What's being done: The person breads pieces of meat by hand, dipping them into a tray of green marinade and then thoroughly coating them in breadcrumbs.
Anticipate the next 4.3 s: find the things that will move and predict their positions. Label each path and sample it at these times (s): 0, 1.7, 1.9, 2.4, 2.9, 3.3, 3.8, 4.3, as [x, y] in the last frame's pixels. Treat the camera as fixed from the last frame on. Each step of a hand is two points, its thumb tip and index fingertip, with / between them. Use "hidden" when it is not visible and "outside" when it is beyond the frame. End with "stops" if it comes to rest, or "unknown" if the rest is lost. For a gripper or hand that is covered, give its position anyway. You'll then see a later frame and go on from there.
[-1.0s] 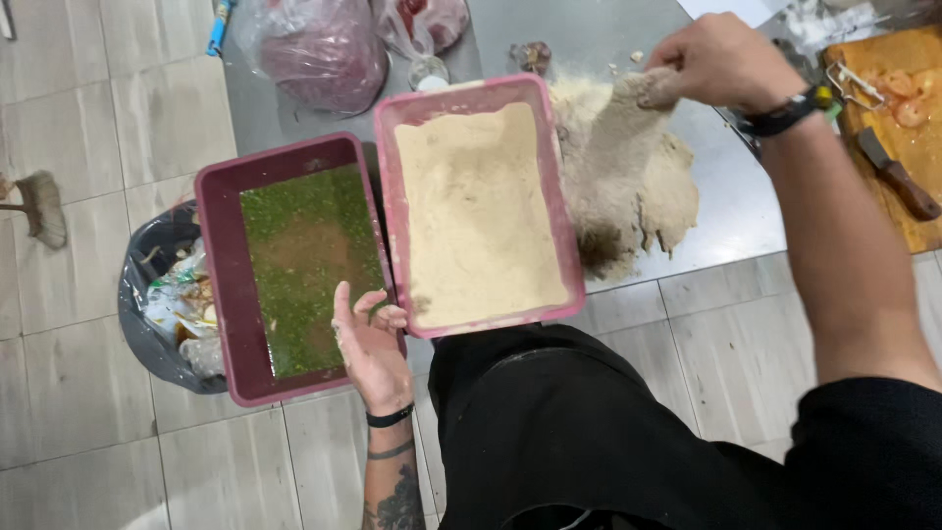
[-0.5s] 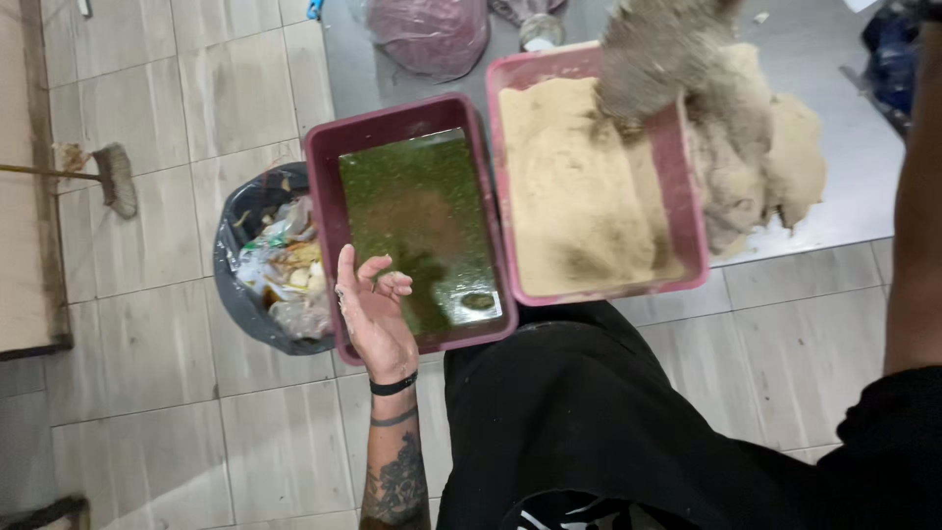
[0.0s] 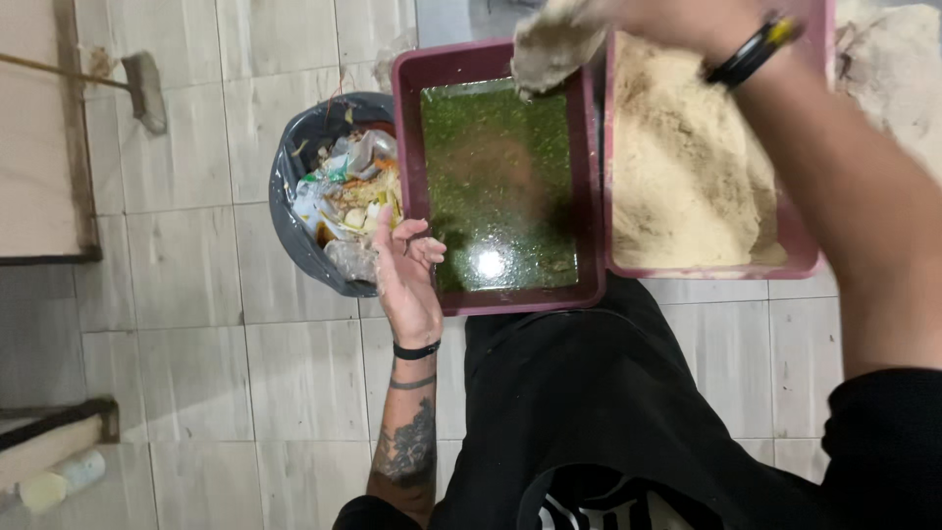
thin meat cutlet: [556, 47] [520, 178] [515, 174] [560, 108] [804, 73] [829, 84] stops
left hand: [375, 255]/[389, 216] [398, 241]/[400, 208] [445, 224]/[426, 191] [530, 164]/[501, 110] [700, 186]/[661, 115] [684, 189]/[653, 138] [686, 115]/[656, 77] [671, 173]/[660, 129]
right hand: [577, 24]/[581, 23] [510, 104]/[527, 114] [523, 110]/[513, 119] [582, 77]/[587, 73] [820, 6]/[842, 0] [768, 52]/[766, 54] [746, 151]/[759, 120] [726, 161]/[736, 126]

